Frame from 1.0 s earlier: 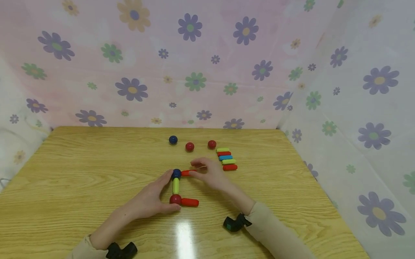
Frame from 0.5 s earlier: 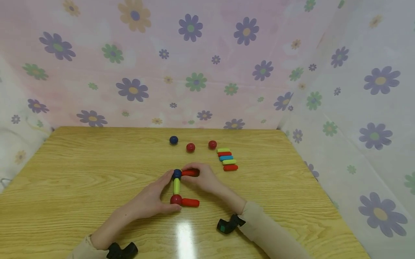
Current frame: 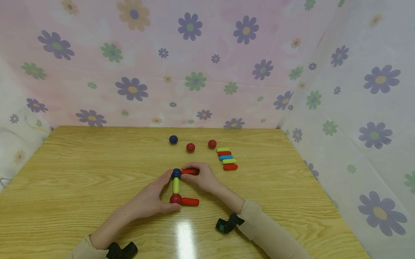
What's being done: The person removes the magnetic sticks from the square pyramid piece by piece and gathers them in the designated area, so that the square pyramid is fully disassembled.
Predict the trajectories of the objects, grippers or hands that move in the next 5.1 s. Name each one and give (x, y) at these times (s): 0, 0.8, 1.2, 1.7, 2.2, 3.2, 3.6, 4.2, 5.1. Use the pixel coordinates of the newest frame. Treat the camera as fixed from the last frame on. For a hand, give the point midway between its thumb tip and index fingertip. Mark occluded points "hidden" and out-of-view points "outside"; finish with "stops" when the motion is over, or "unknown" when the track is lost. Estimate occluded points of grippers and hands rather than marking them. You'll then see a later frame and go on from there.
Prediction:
red magnetic stick: (189, 171) (189, 173) (190, 172) (210, 169) (227, 168) (233, 174) stops
right hand: (184, 174) (183, 175) (185, 174) (207, 171) (225, 170) (238, 174) (237, 173) (239, 172) (189, 199)

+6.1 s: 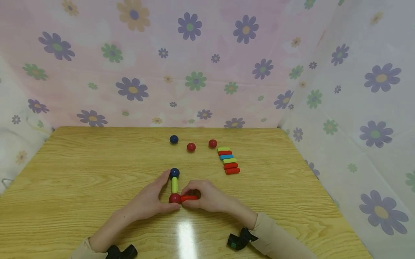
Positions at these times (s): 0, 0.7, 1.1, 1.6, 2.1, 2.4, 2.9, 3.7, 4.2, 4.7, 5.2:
red magnetic stick: (189, 198) (189, 196) (190, 196) (201, 186) (218, 177) (220, 177) stops
dark blue magnetic ball: hidden hidden hidden (174, 173) hidden hidden hidden hidden hidden (174, 173) (184, 174)
right hand: (185, 201) (183, 201) (183, 201) (196, 190) (213, 180) (216, 180) (217, 179) (217, 179) (211, 171) (176, 173) (181, 176)

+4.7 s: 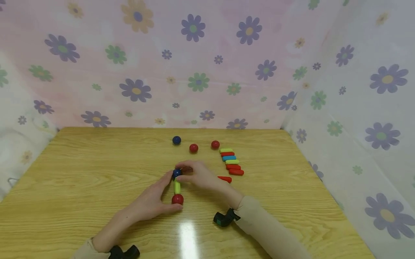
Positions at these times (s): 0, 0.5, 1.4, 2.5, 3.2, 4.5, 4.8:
dark blue magnetic ball: (177, 173) (186, 175) (201, 184) (201, 188) (204, 160) (204, 155) (204, 155)
yellow-green magnetic stick: (177, 187) (182, 189) (188, 188) stops
red magnetic ball: (178, 200) (178, 201) (174, 191) stops
right hand: (179, 174) (184, 177) (197, 187) (199, 190) (202, 161) (206, 155) (206, 155)

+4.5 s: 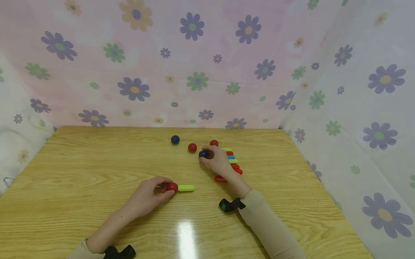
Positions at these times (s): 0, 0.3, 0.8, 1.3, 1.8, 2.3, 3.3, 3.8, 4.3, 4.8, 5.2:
yellow-green magnetic stick: (186, 188) (186, 188) (186, 188) (186, 188) (187, 188) (186, 188) (186, 187) (188, 187) (203, 184) (209, 184) (210, 183)
red magnetic ball: (172, 188) (172, 188) (172, 188) (172, 188) (172, 188) (173, 187) (172, 188) (173, 187) (174, 185) (177, 166) (178, 152)
left hand: (177, 189) (177, 189) (177, 189) (176, 188) (177, 188) (177, 188) (177, 188) (177, 188) (177, 186) (180, 166) (182, 150)
right hand: (205, 154) (205, 154) (205, 154) (205, 154) (205, 154) (194, 168) (180, 191) (182, 190) (198, 188) (205, 187) (207, 186)

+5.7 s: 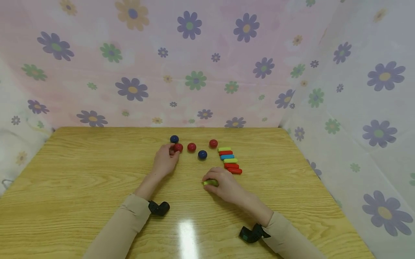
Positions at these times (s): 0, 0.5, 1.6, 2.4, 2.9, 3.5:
right hand: (206, 186) (206, 186) (206, 187) (207, 185) (215, 177) (225, 170)

